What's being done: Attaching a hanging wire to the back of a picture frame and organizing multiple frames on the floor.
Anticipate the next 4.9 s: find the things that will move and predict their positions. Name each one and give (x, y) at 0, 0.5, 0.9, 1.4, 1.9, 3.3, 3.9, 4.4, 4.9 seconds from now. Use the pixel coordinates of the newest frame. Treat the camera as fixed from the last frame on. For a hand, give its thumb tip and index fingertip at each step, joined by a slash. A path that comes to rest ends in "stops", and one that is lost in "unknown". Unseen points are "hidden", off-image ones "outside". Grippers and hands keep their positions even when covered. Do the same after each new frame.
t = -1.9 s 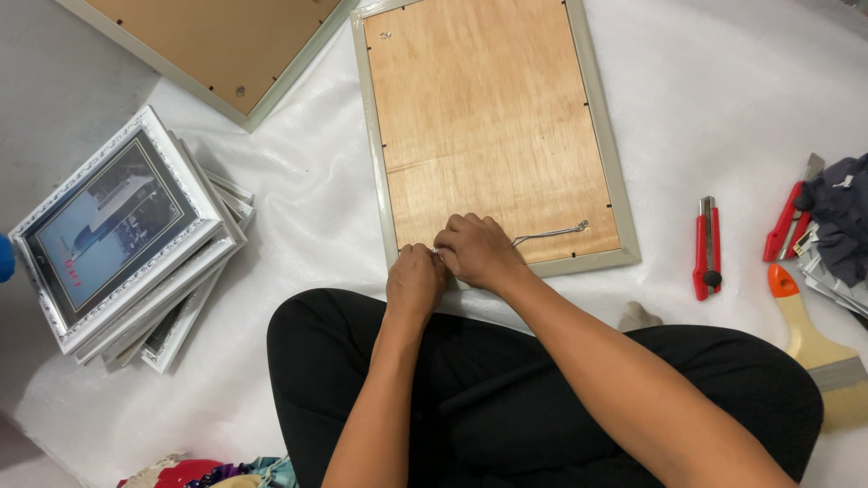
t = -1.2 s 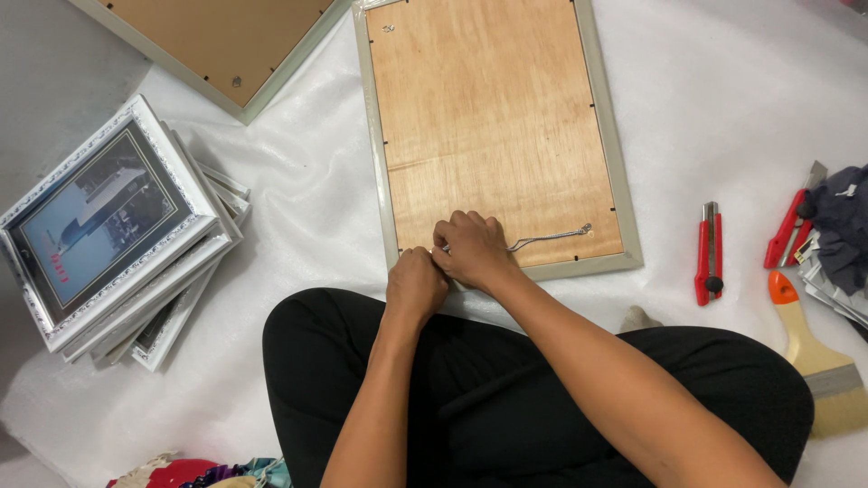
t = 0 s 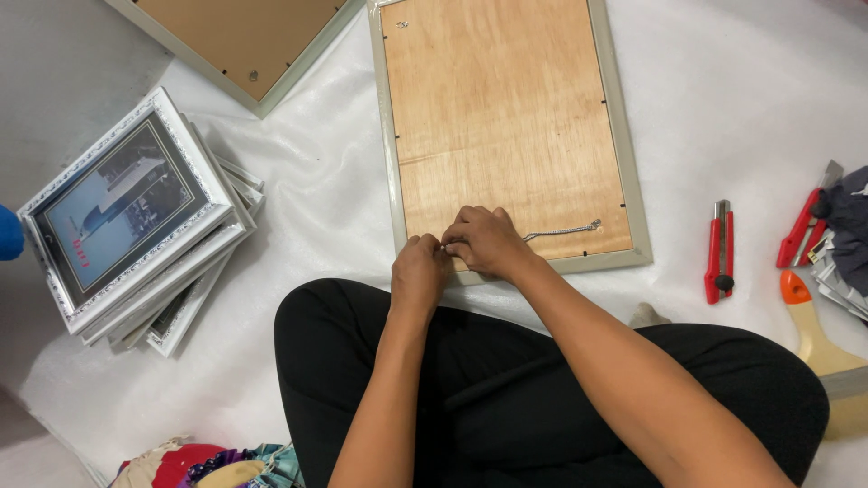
large picture frame with plywood back: (506, 129) (506, 129) (506, 129) (506, 129) (506, 129) (506, 129) (516, 141) (525, 150) (517, 160)
gray hanging cord: (526, 237) (528, 239) (530, 242) (535, 236) (533, 236) (508, 253) (539, 246) (542, 242) (537, 251)
left hand: (444, 256)/(437, 255) (442, 259)/(433, 258) (443, 256)/(435, 257) (454, 251)/(451, 248) (450, 254)/(446, 253) (461, 258)/(457, 263) (449, 238)/(418, 241) (420, 245)/(392, 234) (482, 291)/(493, 246)
right hand: (449, 250)/(448, 245) (457, 248)/(459, 249) (462, 249)/(468, 254) (465, 247)/(469, 251) (470, 247)/(471, 254) (517, 255)/(534, 267) (622, 215)/(660, 216) (666, 206)/(695, 215) (691, 220)/(693, 203)

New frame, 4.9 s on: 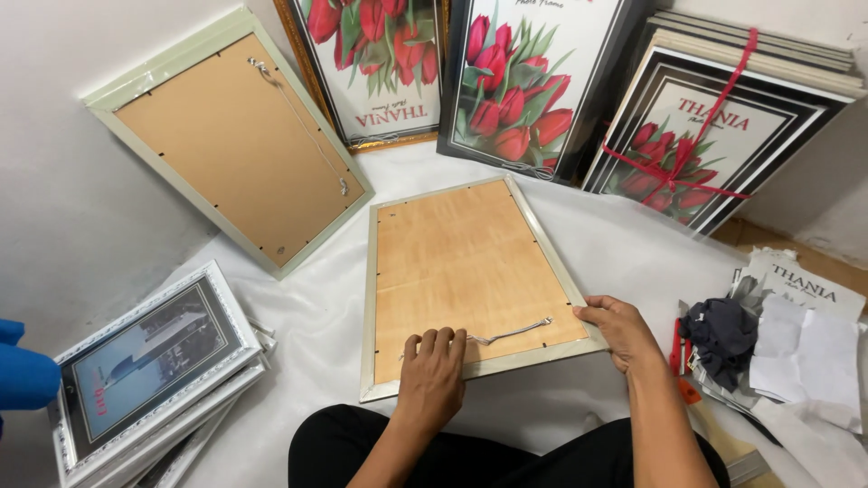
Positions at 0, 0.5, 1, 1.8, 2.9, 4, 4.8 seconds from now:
large picture frame with plywood back: (468, 278) (460, 243) (461, 179) (467, 254) (473, 266) (491, 235) (405, 241)
gray hanging cord: (488, 339) (485, 270) (485, 280) (487, 297) (508, 318) (521, 318) hidden
left hand: (454, 368)/(459, 329) (443, 310)/(448, 275) (436, 192)/(424, 185) (464, 327)/(456, 316) (398, 345)/(401, 339) (457, 340)/(403, 313) (390, 243)/(359, 211)
right hand: (580, 312)/(581, 304) (644, 250)/(583, 248) (604, 243)/(593, 239) (507, 314)/(486, 328) (535, 326)/(528, 331) (525, 329)/(537, 327) (520, 325)/(544, 287)

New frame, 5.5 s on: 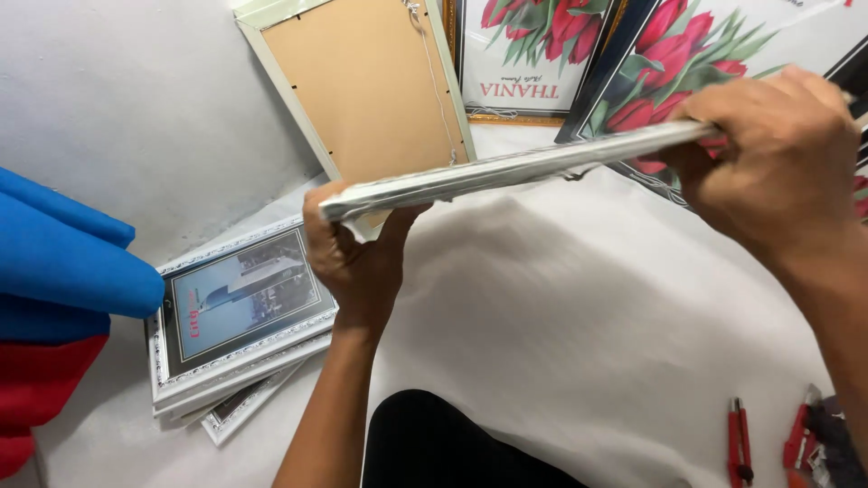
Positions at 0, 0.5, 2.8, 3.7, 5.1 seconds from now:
large picture frame with plywood back: (522, 169) (437, 156) (370, 122) stops
gray hanging cord: hidden (474, 139) outside hidden hidden
left hand: (420, 201)/(358, 192) (375, 198)/(326, 197) (509, 298)/(491, 255) (550, 354)/(523, 319) (345, 312)/(356, 309)
right hand: (671, 134)/(687, 123) (565, 71)/(558, 59) (553, 420)/(560, 400) (752, 436)/(779, 460) (563, 452)/(568, 460)

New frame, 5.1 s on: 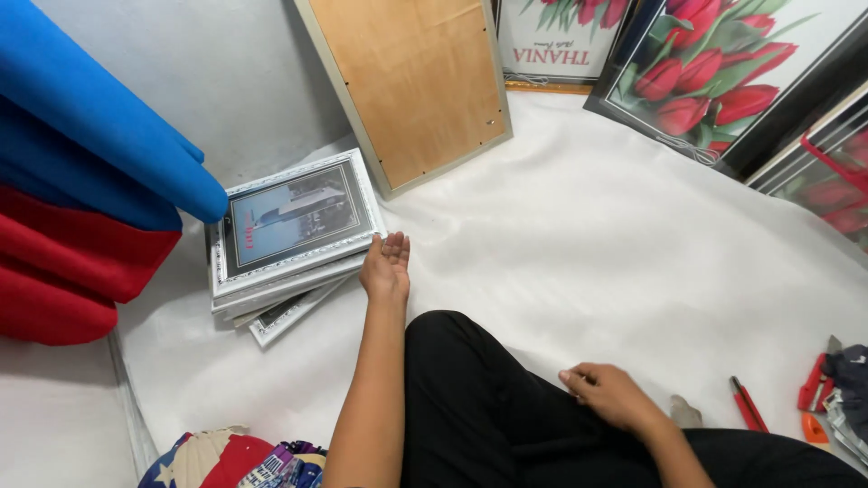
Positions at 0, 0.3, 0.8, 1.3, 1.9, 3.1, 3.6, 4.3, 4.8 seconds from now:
white ornate frame with city picture: (292, 217) (292, 217) (292, 217) (270, 228) (275, 241) (649, 271) (614, 298) (279, 235) (277, 243)
left hand: (376, 237)/(385, 239) (368, 236)/(385, 246) (356, 239)/(370, 244) (327, 237)/(339, 250) (336, 274)/(327, 268) (569, 268)/(574, 275) (551, 265)/(554, 261) (289, 265)/(290, 263) (286, 268)/(291, 268)
right hand: (565, 374)/(569, 386) (551, 391)/(560, 402) (548, 391)/(560, 404) (545, 389)/(558, 402) (549, 386)/(564, 396) (733, 295)/(729, 286) (710, 292)/(678, 284) (704, 248)/(650, 257) (706, 250)/(651, 261)

